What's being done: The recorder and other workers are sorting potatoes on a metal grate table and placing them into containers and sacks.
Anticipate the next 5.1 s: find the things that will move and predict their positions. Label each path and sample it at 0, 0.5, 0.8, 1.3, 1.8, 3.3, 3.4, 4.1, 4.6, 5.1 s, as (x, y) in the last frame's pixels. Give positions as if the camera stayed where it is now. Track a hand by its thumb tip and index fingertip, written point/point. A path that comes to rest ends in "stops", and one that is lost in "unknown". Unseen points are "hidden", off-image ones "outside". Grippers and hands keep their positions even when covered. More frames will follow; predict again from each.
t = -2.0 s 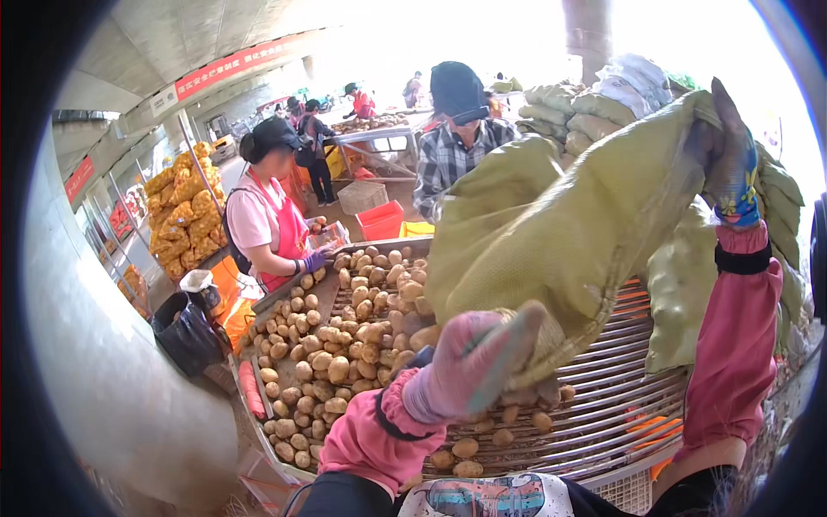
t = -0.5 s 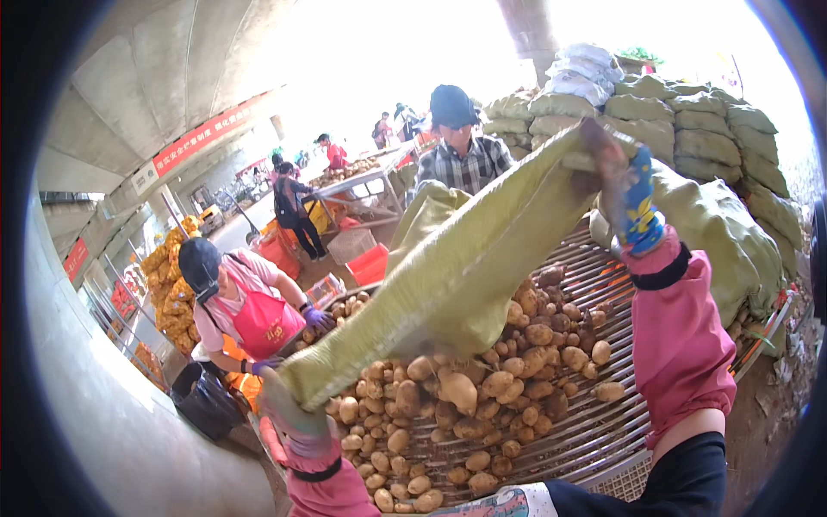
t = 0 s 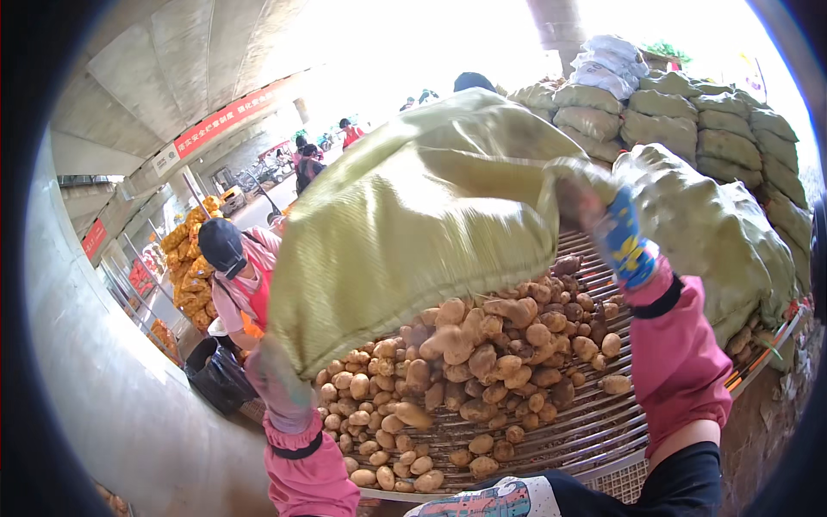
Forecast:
green woven sack: (413, 226) (507, 341) (548, 346) (434, 394) (435, 390) (502, 409) (506, 408) hidden hidden hidden
left hand: (294, 349)/(262, 333) (382, 423)/(376, 420) (450, 411)/(444, 400) (289, 436)/(286, 411) (340, 448)/(354, 434) (509, 443)/(502, 430) (519, 443)/(511, 429) (423, 359)/(400, 347) (437, 342)/(417, 326) (427, 335)/(416, 333)
right hand: (575, 200)/(563, 174) (468, 399)/(453, 396) (463, 442)/(450, 424) (526, 378)/(516, 334) (480, 357)/(475, 342) (504, 422)/(500, 407) (515, 419)/(511, 403) unknown

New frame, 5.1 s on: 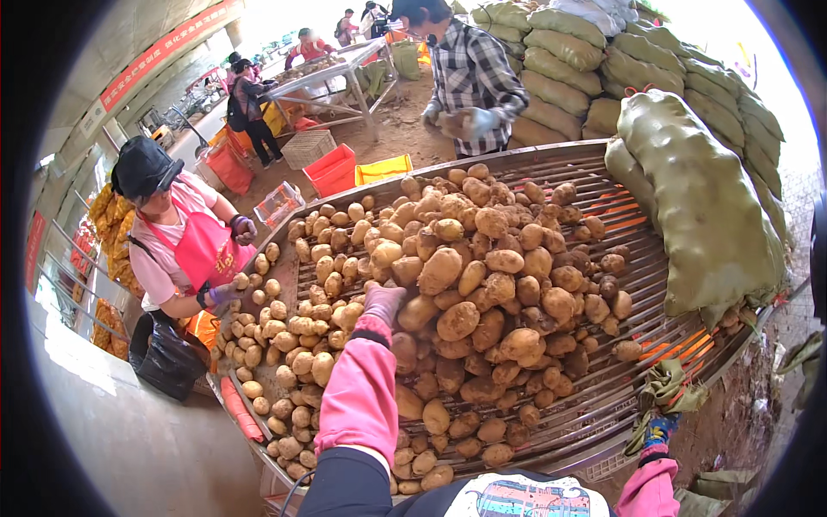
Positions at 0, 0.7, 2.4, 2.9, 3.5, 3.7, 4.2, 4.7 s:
left hand: (407, 288)/(390, 284) (349, 477)/(353, 462) (540, 360)/(524, 331) (553, 330)/(535, 304) (542, 347)/(535, 333) (530, 358)/(524, 348) (526, 360)/(509, 343) (523, 379)/(514, 353)

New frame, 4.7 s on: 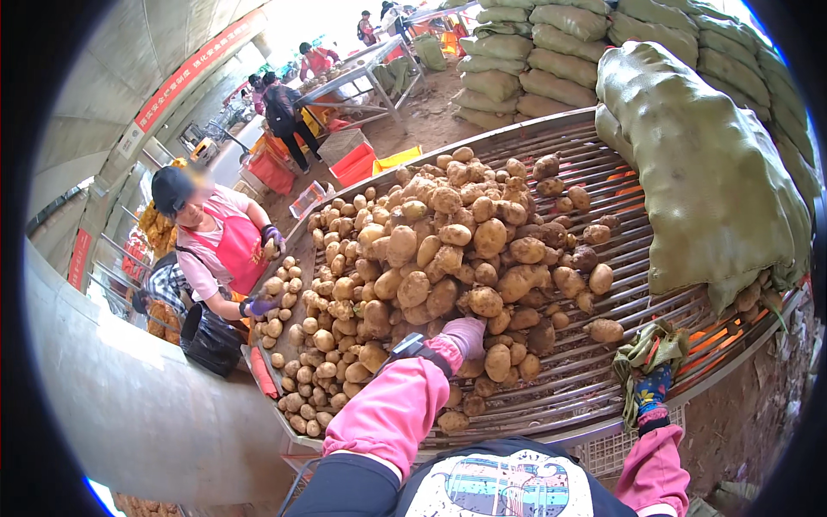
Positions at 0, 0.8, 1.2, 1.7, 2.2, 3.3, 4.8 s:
green woven sack: (650, 351) (650, 352) (652, 352) (652, 351) (652, 352) (652, 348) (665, 330)
left hand: (484, 349)/(480, 324) (476, 374)/(478, 363) (461, 375)/(461, 365) (488, 360)/(478, 343) (496, 373)/(489, 354) (511, 389)/(496, 349) (336, 513)/(348, 505)

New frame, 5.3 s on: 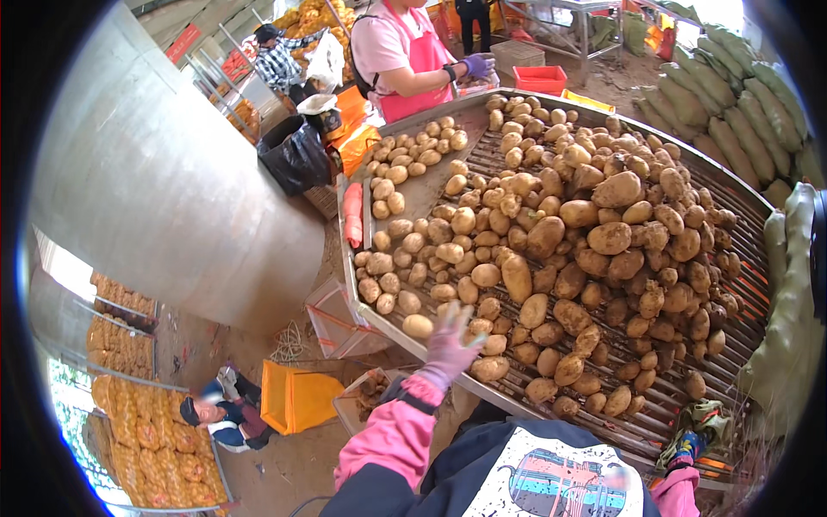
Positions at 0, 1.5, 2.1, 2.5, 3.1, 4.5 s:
green woven sack: (700, 421) (698, 436) (708, 420) (708, 415) (684, 427) (680, 430)
knobbly potato: hidden (528, 220) (401, 364) hidden hidden hidden
left hand: (484, 337)/(468, 307) (526, 213)/(505, 178) (385, 356)/(402, 356) (359, 363)/(365, 363) (490, 234)/(470, 202) (580, 234)/(576, 197)
right hand: (690, 430)/(699, 432) (681, 443)/(693, 448) (687, 415)/(696, 420) (688, 409)/(692, 416) (663, 436)/(678, 438) (652, 434)/(673, 437)

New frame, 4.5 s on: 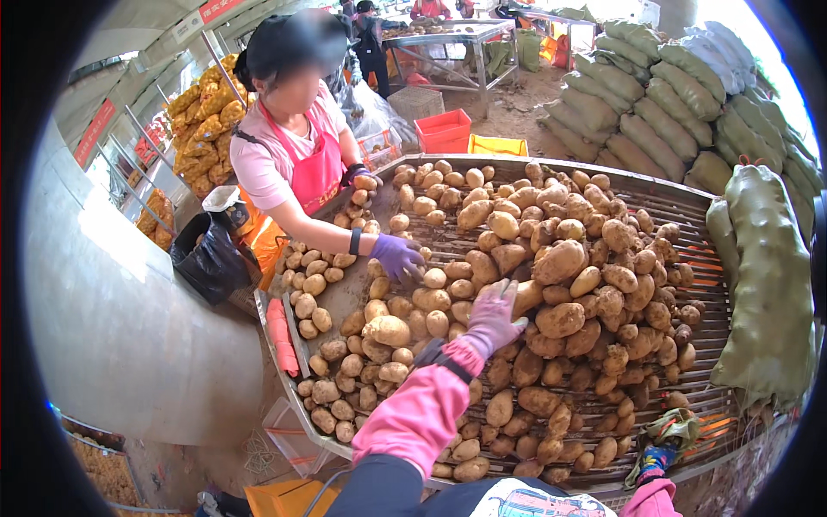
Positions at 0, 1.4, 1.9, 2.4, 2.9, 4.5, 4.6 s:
oblong tan potato: (523, 299) (447, 269) (369, 266) stops
left hand: (525, 318)/(512, 280) (422, 244)/(436, 255) (520, 340)/(493, 311) (516, 312)/(504, 306) (503, 327)/(501, 313) (526, 311)/(529, 309) (523, 316)/(527, 312)

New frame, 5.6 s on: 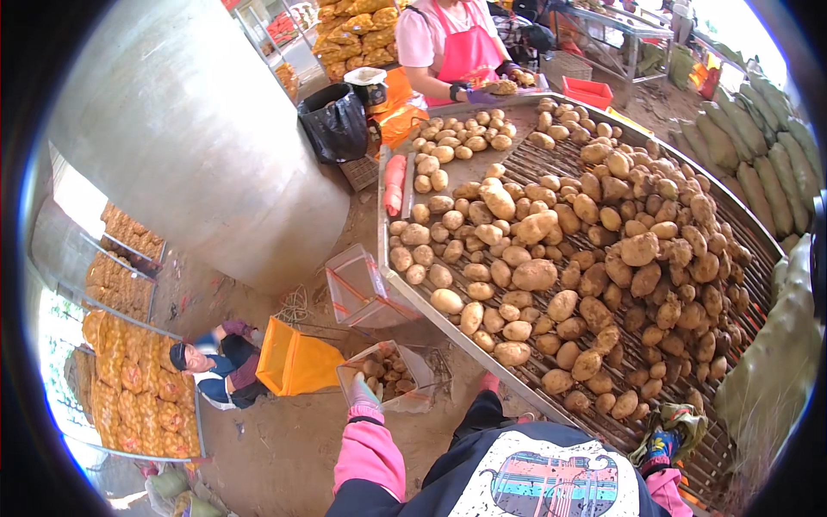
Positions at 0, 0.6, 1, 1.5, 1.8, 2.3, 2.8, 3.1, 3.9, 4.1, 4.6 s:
pale oval potato: (562, 305) (562, 305) (562, 307) (451, 340) hidden hidden hidden hidden hidden hidden hidden
lumpy brown potato: (587, 364) (587, 364) (587, 364) (587, 364) (587, 364) (601, 337) (626, 366) (624, 366) (392, 378) hidden hidden
left hand: (362, 369)/(367, 369) (557, 331)/(544, 296) (556, 326)/(543, 296) (417, 349)/(435, 347) (375, 360)/(381, 359) (606, 360)/(587, 339) (619, 377)/(618, 349) (621, 378)/(622, 348) (379, 365)/(395, 363) (370, 356)/(376, 354) (573, 286)/(576, 265)
right hand: (665, 423)/(667, 431) (660, 429)/(662, 437) (657, 428)/(659, 437) (658, 427)/(661, 435) (658, 426)/(663, 432) (654, 428)/(656, 437) (650, 427)/(651, 437) (651, 426)/(651, 436) (659, 426)/(662, 435) stops

